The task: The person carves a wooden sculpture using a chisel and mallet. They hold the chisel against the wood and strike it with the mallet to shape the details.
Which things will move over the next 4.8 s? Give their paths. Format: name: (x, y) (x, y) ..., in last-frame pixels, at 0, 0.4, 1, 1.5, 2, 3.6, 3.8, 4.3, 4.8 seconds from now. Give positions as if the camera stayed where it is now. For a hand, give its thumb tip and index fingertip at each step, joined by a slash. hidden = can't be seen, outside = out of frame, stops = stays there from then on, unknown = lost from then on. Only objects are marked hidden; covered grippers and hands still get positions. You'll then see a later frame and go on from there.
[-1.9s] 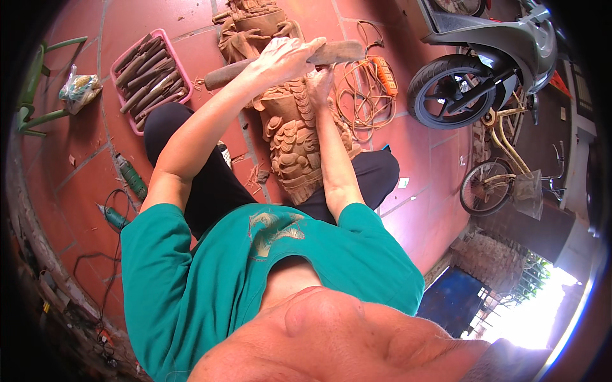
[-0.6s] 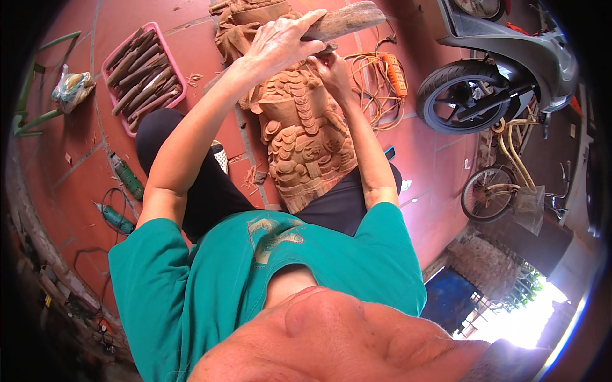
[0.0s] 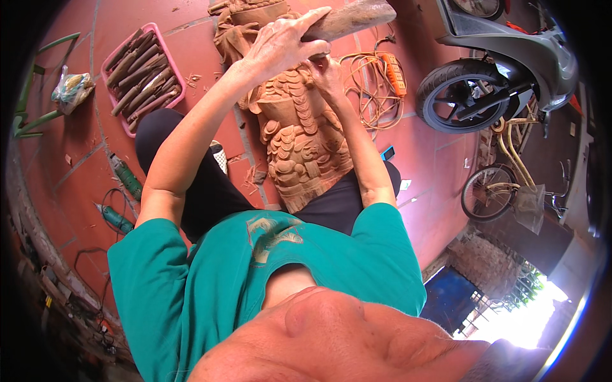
long wooden mallet: (306, 36) (298, 53) (282, 45) (289, 59) (288, 57) (280, 50) (282, 48) (287, 45) (296, 44)
carving chisel: (319, 58) (319, 65) (327, 54) (324, 65) (323, 64) (330, 61) (331, 62) (339, 56) (328, 56)
left hand: (323, 46)/(326, 10) (319, 61)/(329, 27) (303, 47)/(313, 15) (316, 61)/(327, 30) (313, 61)/(324, 30) (305, 51)/(312, 20) (309, 49)/(314, 16) (311, 46)/(318, 14) (320, 49)/(326, 16)
right hand: (306, 61)/(311, 54) (311, 62)/(311, 55) (318, 57)/(321, 55) (311, 63)/(315, 56) (314, 62)/(318, 56) (322, 61)/(323, 62) (323, 63)/(323, 63) (330, 56)/(333, 55) (318, 59)/(324, 58)

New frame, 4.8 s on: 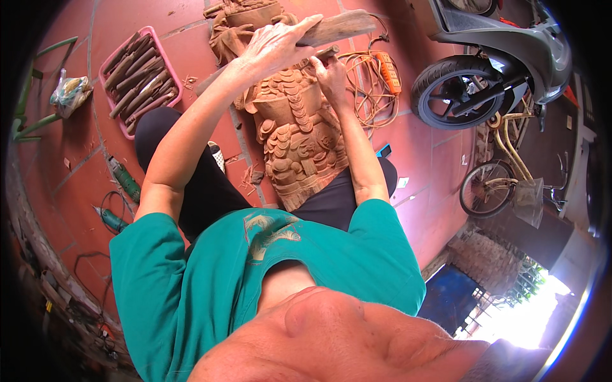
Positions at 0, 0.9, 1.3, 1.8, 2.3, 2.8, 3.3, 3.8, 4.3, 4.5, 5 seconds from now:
long wooden mallet: (289, 43) (277, 48) (272, 25) (264, 35) (262, 38) (265, 41) (255, 65) (253, 63) stops
carving chisel: (321, 54) (332, 58) (341, 48) (296, 49) (289, 55) (292, 54) (293, 64) (296, 56) (290, 52) (281, 60) (285, 56)
left hand: (312, 47)/(318, 15) (302, 49)/(309, 18) (292, 33)/outside (288, 40)/(280, 1) (284, 46)/(276, 3) (289, 50)/(282, 7) (271, 70)/(283, 33) (271, 64)/(276, 29) (264, 61)/(268, 18) (264, 61)/(269, 18) (268, 65)/(269, 24)
right hand: (311, 57)/(317, 56) (324, 58)/(322, 57) (338, 45)/(337, 41) (282, 58)/(290, 51) (278, 63)/(286, 57) (279, 61)/(288, 56) (282, 62)/(288, 53) (285, 57)/(289, 51) (278, 62)/(285, 57) (272, 68)/(279, 61) (273, 67)/(278, 59)

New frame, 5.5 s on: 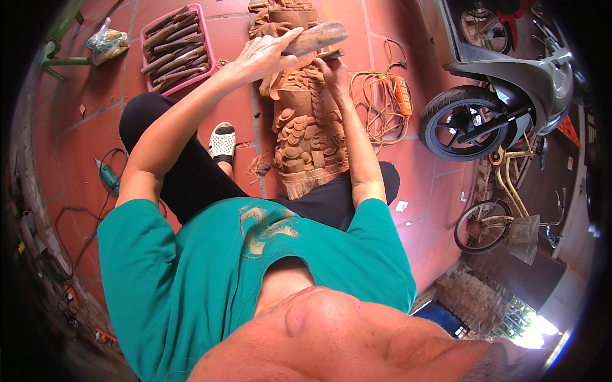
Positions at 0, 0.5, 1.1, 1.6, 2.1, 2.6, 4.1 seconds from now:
carving chisel: (326, 56) (316, 62) (325, 54) (312, 55) (307, 60) (321, 51) (309, 59)
left hand: (292, 58)/(299, 27) (292, 66)/(302, 35) (293, 60)/(302, 28) (302, 55)/(309, 18) (302, 55)/(310, 21) (289, 53)/(301, 21) (305, 56)/(314, 19)
right hand: (315, 59)/(319, 56) (300, 62)/(306, 57) (313, 56)/(315, 55) (299, 62)/(306, 57) (298, 62)/(301, 52) (310, 55)/(312, 53) (296, 63)/(300, 53)

